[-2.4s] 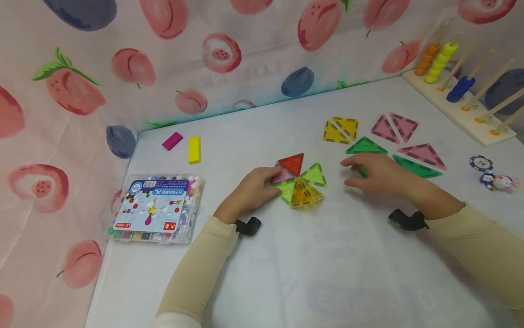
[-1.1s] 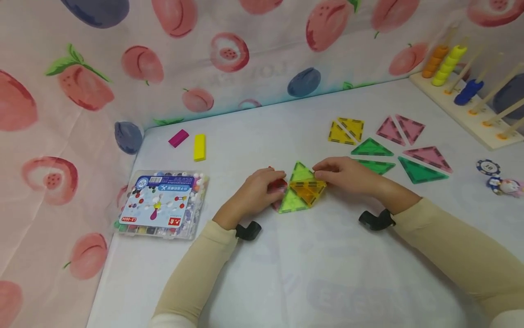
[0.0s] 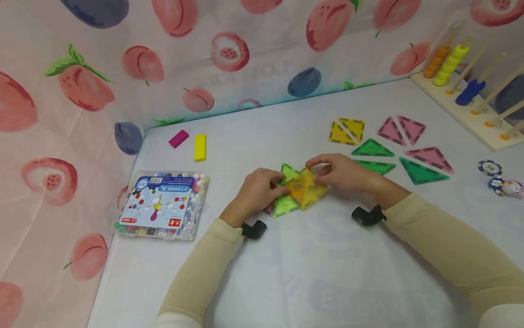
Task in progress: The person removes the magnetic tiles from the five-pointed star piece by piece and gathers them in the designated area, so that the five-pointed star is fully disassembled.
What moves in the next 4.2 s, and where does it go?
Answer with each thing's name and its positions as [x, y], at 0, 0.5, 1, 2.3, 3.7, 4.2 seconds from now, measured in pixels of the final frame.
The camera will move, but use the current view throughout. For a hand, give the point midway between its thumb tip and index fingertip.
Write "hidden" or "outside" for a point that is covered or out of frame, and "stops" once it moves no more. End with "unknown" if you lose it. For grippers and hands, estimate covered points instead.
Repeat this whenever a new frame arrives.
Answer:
yellow right-triangle magnetic tile: [302, 181] [302, 184] [330, 161] [325, 154] stops
yellow right-triangle magnetic tile: [309, 197] [307, 202] [307, 202] [303, 204] [324, 176] [321, 174]
right hand: [311, 174] [307, 179] [332, 157] [306, 205] [325, 176] [327, 170]

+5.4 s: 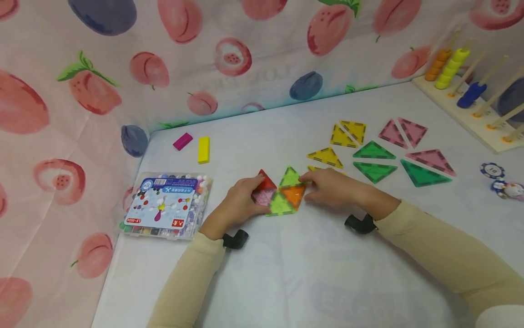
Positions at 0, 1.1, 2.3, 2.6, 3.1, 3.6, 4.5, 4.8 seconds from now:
lime green triangle magnetic tile: [290, 179] [284, 185] [276, 198] [274, 198] [284, 185] [303, 185] [297, 135] [296, 136]
red triangle magnetic tile: [264, 180] [261, 173] [264, 173] [264, 173] [264, 173] [265, 173] [276, 178] [281, 179]
orange triangle magnetic tile: [294, 195] [275, 201] [275, 205] [275, 205] [275, 205] [277, 201] [282, 209] [282, 212]
lime green triangle magnetic tile: [280, 206] [261, 203] [261, 201] [261, 201] [261, 201] [261, 199] [268, 202] [269, 203]
small pink triangle magnetic tile: [264, 197] [252, 187] [258, 186] [258, 186] [258, 186] [258, 185] [267, 189] [267, 188]
left hand: [269, 193] [262, 184] [266, 186] [266, 185] [267, 184] [268, 185] [276, 192] [278, 192]
right hand: [302, 190] [295, 206] [286, 186] [283, 194] [284, 180] [304, 181] [299, 127] [296, 147]

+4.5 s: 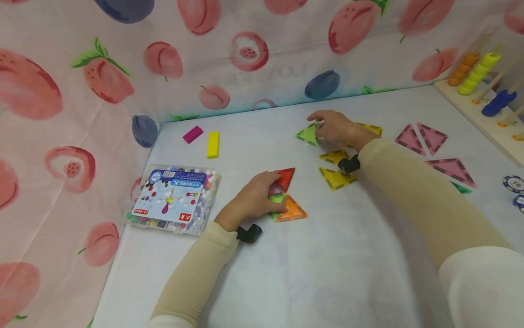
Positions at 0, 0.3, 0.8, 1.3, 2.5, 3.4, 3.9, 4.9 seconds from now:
red triangle magnetic tile: [286, 178] [291, 179] [288, 181] [288, 182] [286, 149] stops
left hand: [286, 192] [288, 192] [284, 193] [283, 192] [283, 193] [279, 197] [277, 199] [273, 195]
right hand: [313, 127] [308, 147] [295, 180] [292, 178] [292, 142] [310, 182] [305, 195] [296, 199]

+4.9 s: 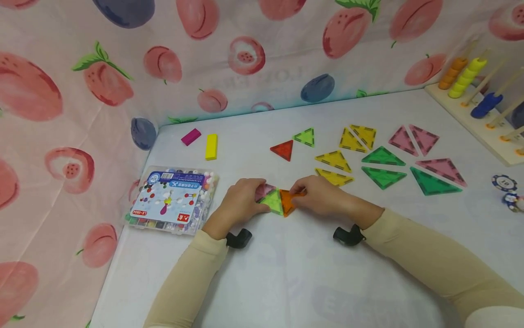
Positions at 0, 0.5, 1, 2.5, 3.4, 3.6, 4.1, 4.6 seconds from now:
orange triangle magnetic tile: [287, 201] [300, 177] [297, 170] stops
lime green triangle magnetic tile: [273, 202] [273, 201] [273, 201] [288, 197] [309, 201] [313, 202] stops
small pink triangle magnetic tile: [264, 191] [263, 191] [264, 190] [271, 194] [263, 178] [265, 172] [269, 170] [269, 170]
left hand: [270, 195] [270, 195] [270, 195] [276, 194] [268, 178] [269, 174] [272, 171] [264, 163]
right hand: [292, 199] [305, 174] [303, 163] [301, 195] [312, 198] [316, 202] [318, 202] [336, 185]

